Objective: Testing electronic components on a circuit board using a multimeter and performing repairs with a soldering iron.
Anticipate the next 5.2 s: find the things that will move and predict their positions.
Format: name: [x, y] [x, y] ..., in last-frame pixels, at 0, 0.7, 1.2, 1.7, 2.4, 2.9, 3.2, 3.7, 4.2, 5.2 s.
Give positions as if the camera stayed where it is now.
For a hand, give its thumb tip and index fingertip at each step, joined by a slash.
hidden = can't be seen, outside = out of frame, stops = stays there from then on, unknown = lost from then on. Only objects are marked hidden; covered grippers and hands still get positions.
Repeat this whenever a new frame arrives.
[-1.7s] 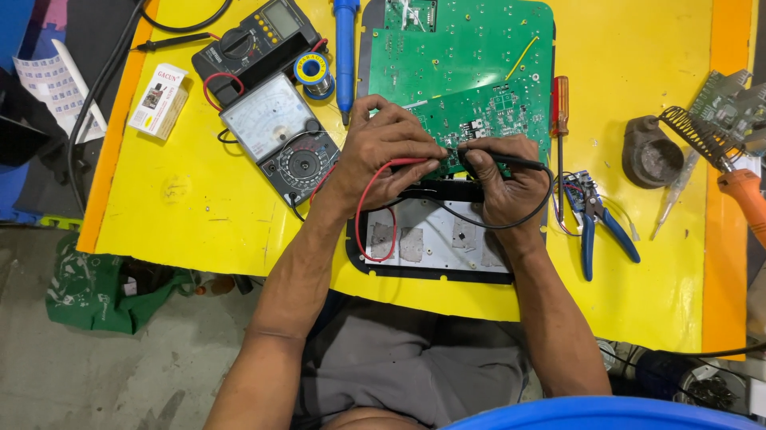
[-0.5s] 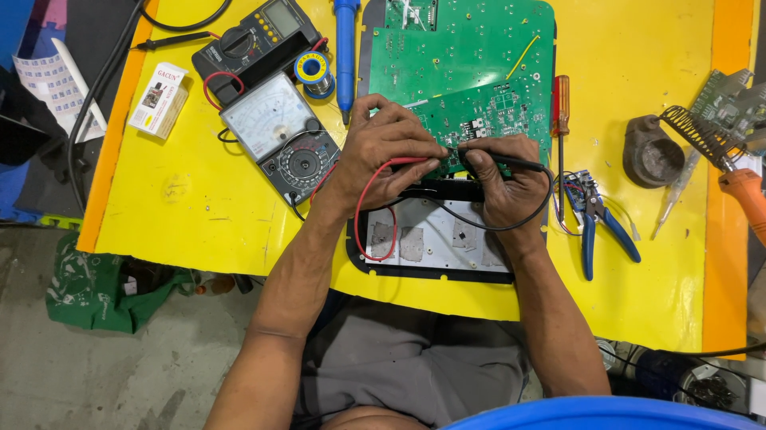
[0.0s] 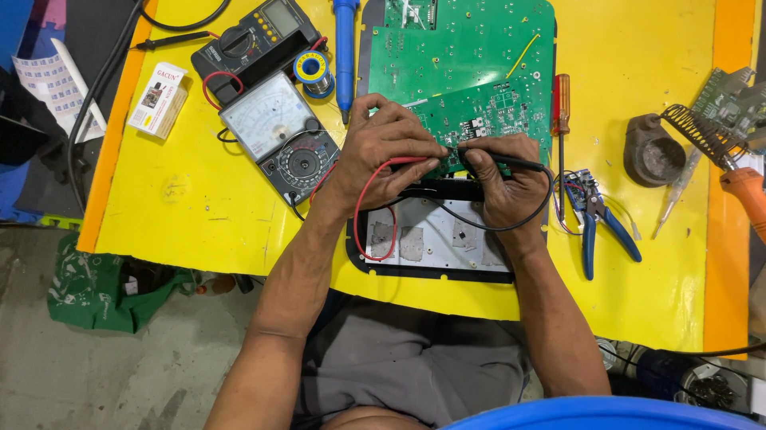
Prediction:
right hand: [471, 148]/[469, 142] [470, 147]/[471, 143] [471, 148]/[472, 143] [486, 144]/[486, 135] [472, 145]/[475, 131] stops

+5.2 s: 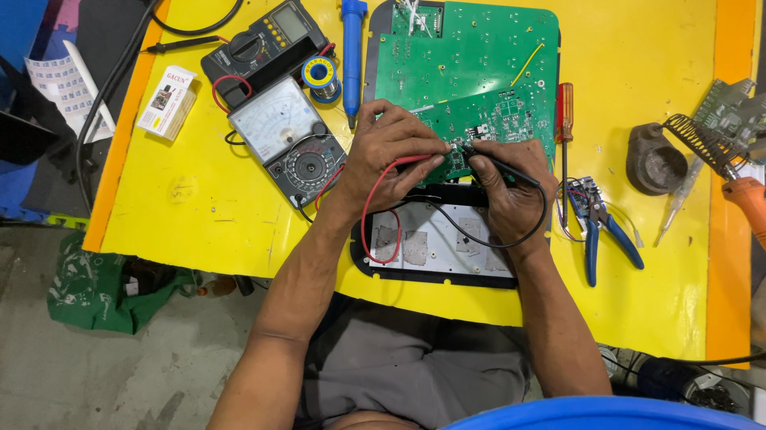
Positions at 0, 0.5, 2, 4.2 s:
right hand: [479, 152]/[479, 137] [472, 154]/[477, 138] [470, 162]/[473, 151] [471, 160]/[474, 148]

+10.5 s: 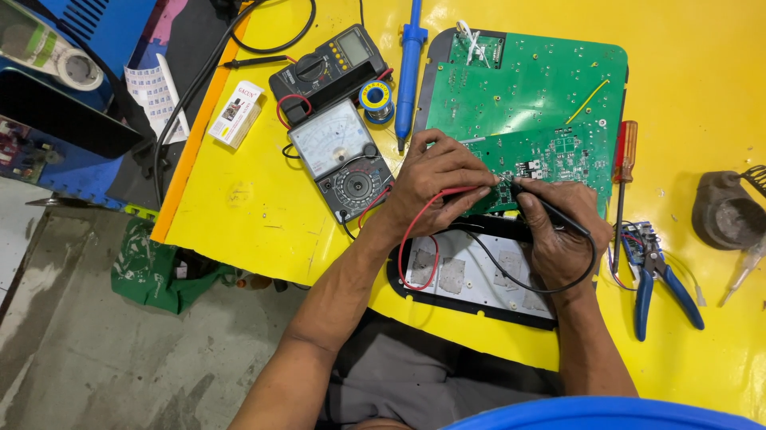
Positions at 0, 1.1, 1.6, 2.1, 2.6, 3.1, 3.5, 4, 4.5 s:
red multimeter probe: [464, 189] [471, 195] [478, 263] [466, 284] [465, 283] [469, 287] [472, 291] [484, 289] [489, 290]
black multimeter probe: [553, 209] [583, 219] [571, 306] [519, 309] [522, 311] [548, 325] [515, 316] [551, 339] [547, 331]
left hand: [492, 186]/[497, 184] [502, 197]/[507, 192] [506, 264]/[518, 255] [488, 283]/[494, 273] [489, 282]/[494, 272] [492, 288]/[497, 278] [497, 291]/[502, 279] [507, 290]/[511, 280] [511, 290]/[516, 280]
right hand: [520, 191]/[524, 181] [551, 201]/[554, 187] [546, 287]/[554, 273] [510, 284]/[508, 275] [517, 274]/[522, 269] [532, 287]/[538, 285] [516, 279]/[519, 275] [533, 307]/[545, 300] [522, 299]/[529, 290]

